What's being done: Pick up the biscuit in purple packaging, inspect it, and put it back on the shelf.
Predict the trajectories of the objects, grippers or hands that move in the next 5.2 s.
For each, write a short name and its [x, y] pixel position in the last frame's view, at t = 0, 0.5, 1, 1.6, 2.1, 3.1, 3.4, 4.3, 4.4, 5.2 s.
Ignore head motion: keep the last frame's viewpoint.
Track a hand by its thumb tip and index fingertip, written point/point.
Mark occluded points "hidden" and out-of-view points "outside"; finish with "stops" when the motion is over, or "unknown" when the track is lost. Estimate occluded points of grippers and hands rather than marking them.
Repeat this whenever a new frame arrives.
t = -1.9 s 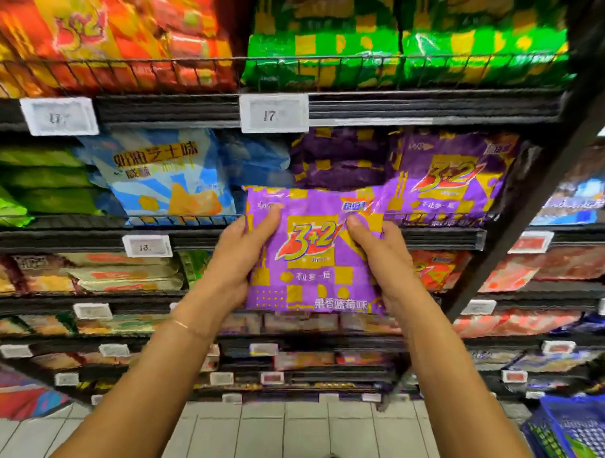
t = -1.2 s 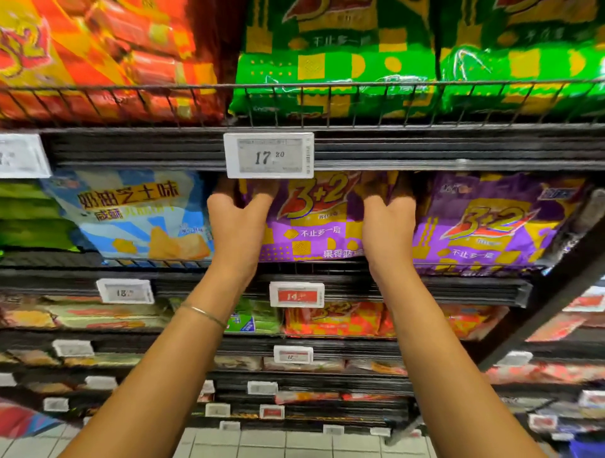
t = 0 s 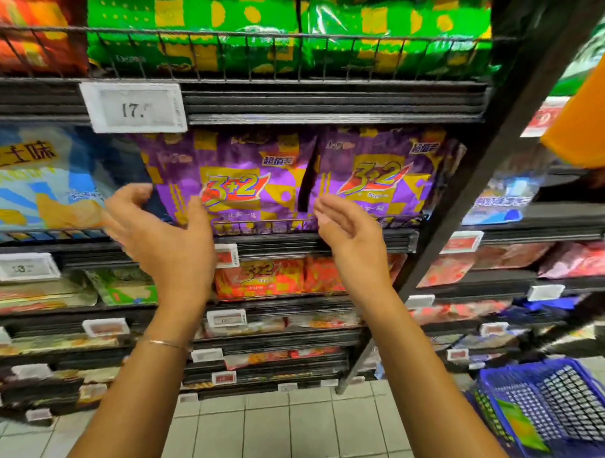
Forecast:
purple 3+2 biscuit pack: [375, 178] [375, 178] [378, 153] [364, 225] [370, 291] [207, 454] outside [156, 451] [160, 443] outside
left hand: [195, 197]/[155, 194] [344, 203]/[303, 171] [325, 193]/[308, 166] [329, 231]/[296, 228] [337, 298]/[321, 277] [104, 414]/[163, 378] [65, 443]/[145, 400] [62, 412]/[139, 402] [46, 414]/[122, 412] [73, 445]/[97, 438]
right hand: [323, 222]/[322, 203] [397, 198]/[432, 176] [405, 192]/[438, 152] [400, 249]/[419, 219] [397, 290]/[401, 266] [285, 407]/[271, 380] [257, 421]/[256, 402] [210, 412]/[213, 393] [220, 411]/[213, 400] [230, 437]/[194, 457]

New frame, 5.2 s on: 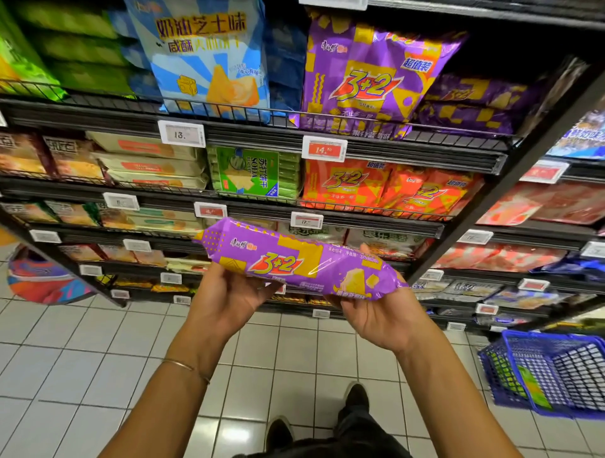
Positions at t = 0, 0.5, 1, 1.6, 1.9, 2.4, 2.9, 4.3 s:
purple 3+2 biscuit pack: [301, 263] [291, 259] [308, 285] [299, 298] [302, 286] [303, 279] [317, 263] [285, 269]
left hand: [239, 247]/[258, 244] [233, 237]/[253, 244] [241, 219]/[273, 237] [250, 253]/[278, 264] [274, 264]/[281, 269] [280, 276]/[274, 253] [288, 274]/[282, 230] [231, 246]/[256, 256]
right hand: [360, 250]/[329, 262] [347, 256]/[312, 271] [322, 277]/[307, 280] [330, 267]/[304, 287] [325, 268]/[322, 266] [328, 279]/[328, 262] [349, 243]/[319, 248] [331, 260]/[309, 268]

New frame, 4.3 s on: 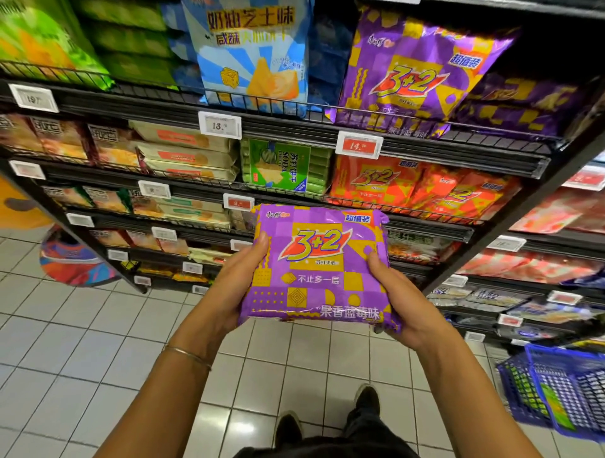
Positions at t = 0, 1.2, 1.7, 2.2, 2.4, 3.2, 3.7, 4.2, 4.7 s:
purple 3+2 biscuit pack: [318, 262] [311, 271] [323, 270] [332, 275] [334, 280] [341, 286] [308, 290] [323, 306] [343, 289]
left hand: [268, 235]/[288, 247] [283, 303]/[284, 266] [272, 248]/[298, 254] [294, 241]/[312, 249] [300, 238]/[314, 251] [320, 292]/[325, 272] [278, 278]/[298, 291] [294, 290]/[311, 306] [316, 285]/[312, 273]
right hand: [367, 254]/[341, 262] [354, 299]/[352, 265] [366, 261]/[351, 273] [345, 286]/[325, 300] [345, 293]/[320, 308] [366, 298]/[350, 287] [350, 254]/[348, 232] [365, 263]/[357, 251] [380, 294]/[382, 269]

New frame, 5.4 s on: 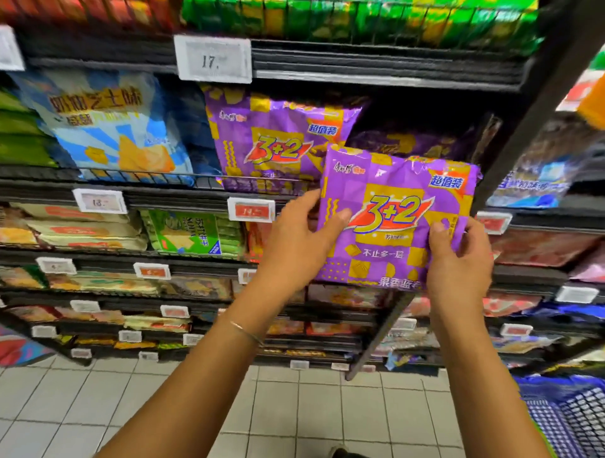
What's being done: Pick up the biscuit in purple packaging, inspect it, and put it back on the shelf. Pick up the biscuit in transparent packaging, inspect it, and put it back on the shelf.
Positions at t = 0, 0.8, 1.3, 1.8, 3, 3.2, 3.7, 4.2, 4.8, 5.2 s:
purple 3+2 biscuit pack: [391, 217] [403, 130] [409, 136] [407, 149] [402, 151] stops
transparent MABA biscuit pack with blue trim: hidden hidden hidden hidden [545, 161] [545, 161] [518, 163] [561, 208] [582, 313] [575, 321]
left hand: [346, 209]/[343, 198] [367, 114]/[349, 127] [367, 136]/[348, 111] [359, 162]/[335, 134] [434, 259]/[435, 253] [464, 231]/[466, 228] [495, 233]/[497, 237] [538, 219]/[536, 230] [561, 286]/[536, 287] [573, 296]/[530, 287]
right hand: [440, 223]/[442, 217] [453, 131]/[452, 129] [449, 145]/[467, 129] [439, 170]/[450, 145] [548, 242]/[546, 234] [586, 198]/[590, 184] [560, 166]/[546, 172] outside/[579, 225] outside/[577, 297] outside/[560, 296]

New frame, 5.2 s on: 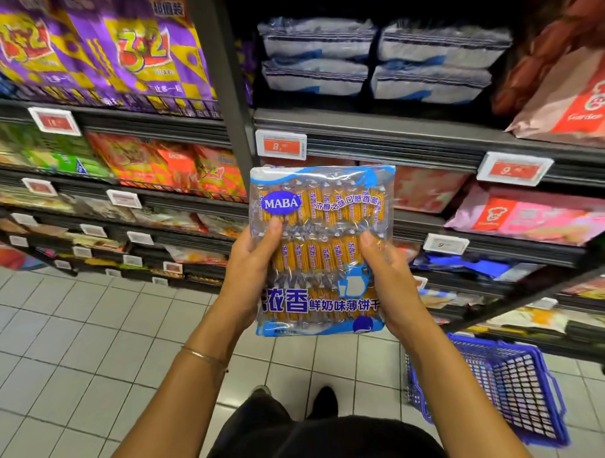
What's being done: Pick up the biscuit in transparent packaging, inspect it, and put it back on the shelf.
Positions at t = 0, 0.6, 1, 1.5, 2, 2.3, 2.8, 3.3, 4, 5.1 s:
transparent MABA biscuit pack with blue trim: [321, 251] [319, 250] [327, 251] [338, 248] [351, 231] [349, 221] [369, 248] [356, 245] [351, 232] [362, 222]
left hand: [279, 217]/[286, 213] [274, 218]/[283, 213] [279, 220]/[296, 219] [275, 211]/[307, 213] [278, 197]/[317, 195] [303, 193]/[318, 173] [353, 243]/[365, 229] [337, 225]/[352, 226] [331, 220]/[300, 186] [309, 214]/[315, 191]
right hand: [360, 236]/[356, 232] [361, 229]/[344, 230] [378, 222]/[356, 221] [395, 217]/[369, 212] [419, 212]/[385, 212] [390, 220]/[366, 220] [364, 221]/[362, 197] [363, 231]/[337, 232] [397, 216]/[358, 201] [410, 214]/[394, 198]

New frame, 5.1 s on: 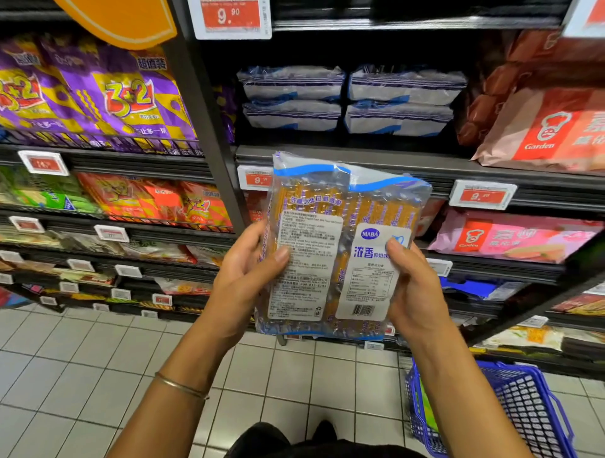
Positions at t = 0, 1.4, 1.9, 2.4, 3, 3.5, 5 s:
transparent MABA biscuit pack with blue trim: [338, 253] [320, 244] [323, 239] [320, 238] [333, 254] [305, 247] [267, 212]
left hand: [285, 248]/[292, 224] [258, 242]/[287, 238] [238, 218]/[277, 209] [295, 280]/[289, 212] [300, 314]/[300, 248] [268, 229]/[266, 219] [219, 231]/[243, 215]
right hand: [383, 244]/[369, 227] [375, 236]/[350, 214] [382, 238]/[378, 250] [350, 247]/[339, 240] [367, 257]/[368, 220] [343, 264]/[354, 236] [377, 243]/[335, 244]

